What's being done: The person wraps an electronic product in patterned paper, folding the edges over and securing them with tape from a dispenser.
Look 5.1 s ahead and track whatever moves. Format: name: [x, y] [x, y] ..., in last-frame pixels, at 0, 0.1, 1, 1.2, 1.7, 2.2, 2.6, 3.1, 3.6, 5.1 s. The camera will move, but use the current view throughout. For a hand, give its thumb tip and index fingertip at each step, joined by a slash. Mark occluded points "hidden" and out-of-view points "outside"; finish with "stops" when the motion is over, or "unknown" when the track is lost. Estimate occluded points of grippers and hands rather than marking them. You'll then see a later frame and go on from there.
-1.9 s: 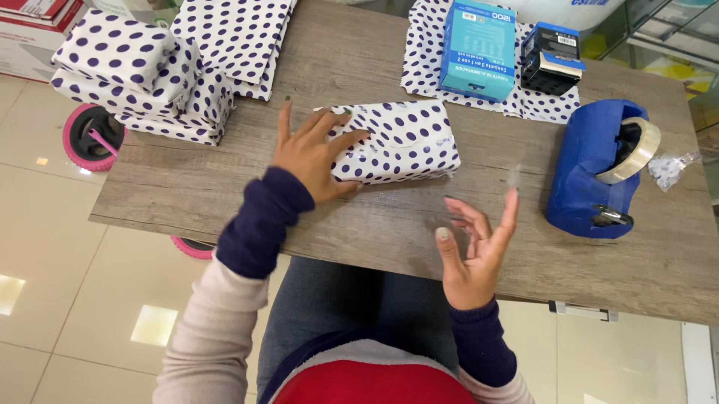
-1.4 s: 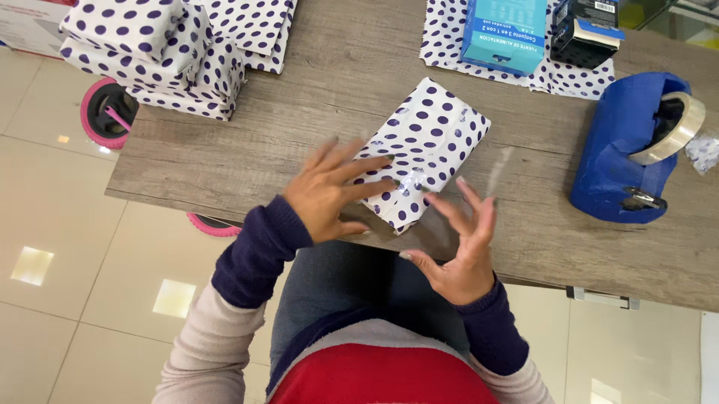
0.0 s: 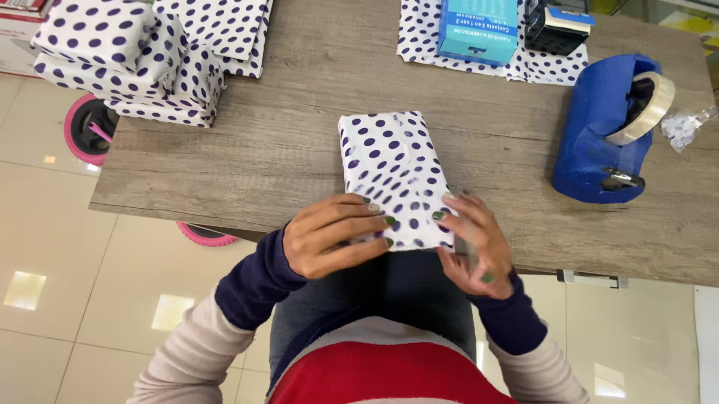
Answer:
box wrapped in polka-dot paper: [395, 182] [399, 182] [436, 205] [432, 208] [429, 207] [431, 207] [422, 204] [429, 202] [419, 204] [422, 202]
strip of clear tape: hidden hidden [603, 133] [592, 133] [578, 149] [577, 131] [570, 120] [565, 121] [558, 117] [549, 111]
left hand: [377, 250]/[389, 247] [379, 237]/[383, 234] [425, 234]/[418, 166] [417, 233]/[421, 184] [420, 231]/[419, 199] [419, 196]/[416, 188] [405, 222]/[352, 189] [410, 214]/[390, 186] [374, 200]/[364, 188] [387, 190]/[378, 175]
right hand: [426, 244]/[477, 268] [426, 243]/[496, 247] [447, 232]/[601, 174] [447, 237]/[594, 182] [461, 235]/[580, 196] [457, 211]/[582, 169] [465, 207]/[580, 159] [462, 208]/[570, 159] [463, 203]/[571, 152] [464, 201]/[558, 147]

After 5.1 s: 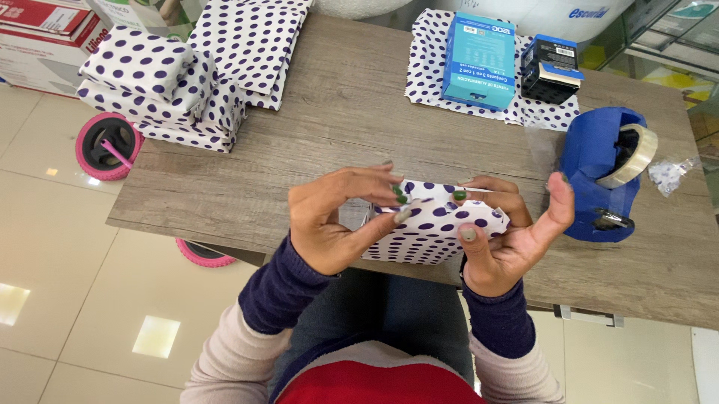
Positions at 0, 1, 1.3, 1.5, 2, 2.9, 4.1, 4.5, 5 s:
box wrapped in polka-dot paper: [433, 222] [433, 223] [433, 223] [433, 221] [430, 223] [428, 226] [434, 218] [455, 223] [477, 231]
strip of clear tape: [544, 149] [547, 120] [556, 129] [564, 131] [566, 131] [565, 146] hidden hidden [564, 86]
left hand: [399, 211]/[391, 198] [394, 201]/[385, 201] [395, 202]/[396, 200] [396, 195]/[394, 184] [398, 199]/[372, 175] [401, 198]/[430, 140] [413, 222]/[429, 213] [438, 255]/[454, 227] [466, 270]/[474, 255]
right hand: [467, 226]/[552, 181] [491, 216]/[561, 142] [496, 225]/[575, 155] [502, 216]/[585, 161] [478, 205]/[582, 158] [481, 208]/[577, 172] [449, 164]/[547, 80] [462, 174]/[525, 79] [474, 181]/[569, 107]

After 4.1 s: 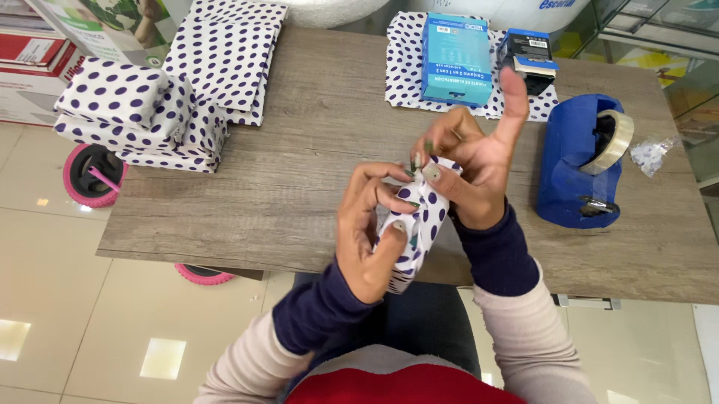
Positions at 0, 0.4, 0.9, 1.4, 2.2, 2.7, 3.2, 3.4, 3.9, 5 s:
box wrapped in polka-dot paper: [416, 222] [436, 226] [457, 232] [452, 230] [452, 227] stops
strip of clear tape: hidden hidden [528, 84] [541, 110] [567, 164] [563, 157] [530, 194] [536, 264] [461, 218] [452, 218]
left hand: [394, 228]/[410, 218] [420, 260]/[435, 230] [450, 271]/[457, 255] [459, 311]/[450, 257] [461, 304]/[455, 252] [462, 299]/[466, 270] [458, 296]/[465, 271] [459, 294]/[464, 270] [457, 291]/[462, 270] [455, 298]/[458, 274]
right hand: [427, 167]/[513, 78] [440, 177]/[491, 80] [452, 182]/[535, 103] [478, 211]/[551, 133] [491, 263]/[580, 183] [481, 261]/[577, 186] [528, 256]/[549, 202] [564, 228]/[556, 225] [466, 201]/[469, 199] [450, 238]/[423, 171]

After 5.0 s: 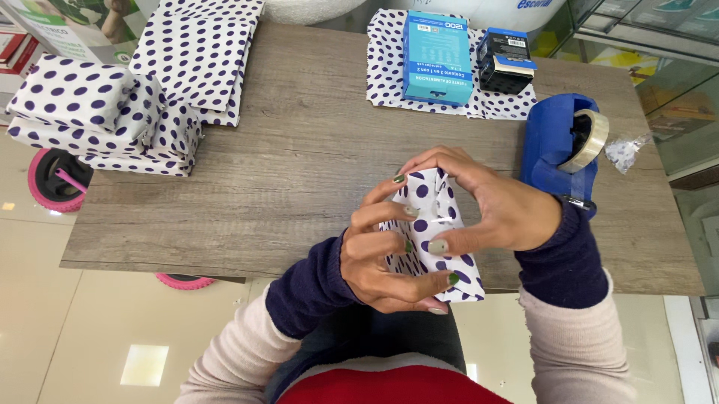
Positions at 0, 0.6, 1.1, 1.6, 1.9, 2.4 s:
box wrapped in polka-dot paper: [434, 236] [429, 238] [426, 238] [423, 237] [422, 237] [364, 210]
left hand: [443, 310]/[446, 285] [441, 310]/[442, 285] [437, 307]/[440, 283] [435, 304]/[435, 281] [433, 305]/[434, 277] [380, 271]/[315, 201]
right hand: [437, 247]/[408, 178] [420, 227]/[408, 193] [405, 191]/[402, 192] [459, 192]/[417, 188] [468, 242]/[415, 187] [392, 213]/[394, 150]

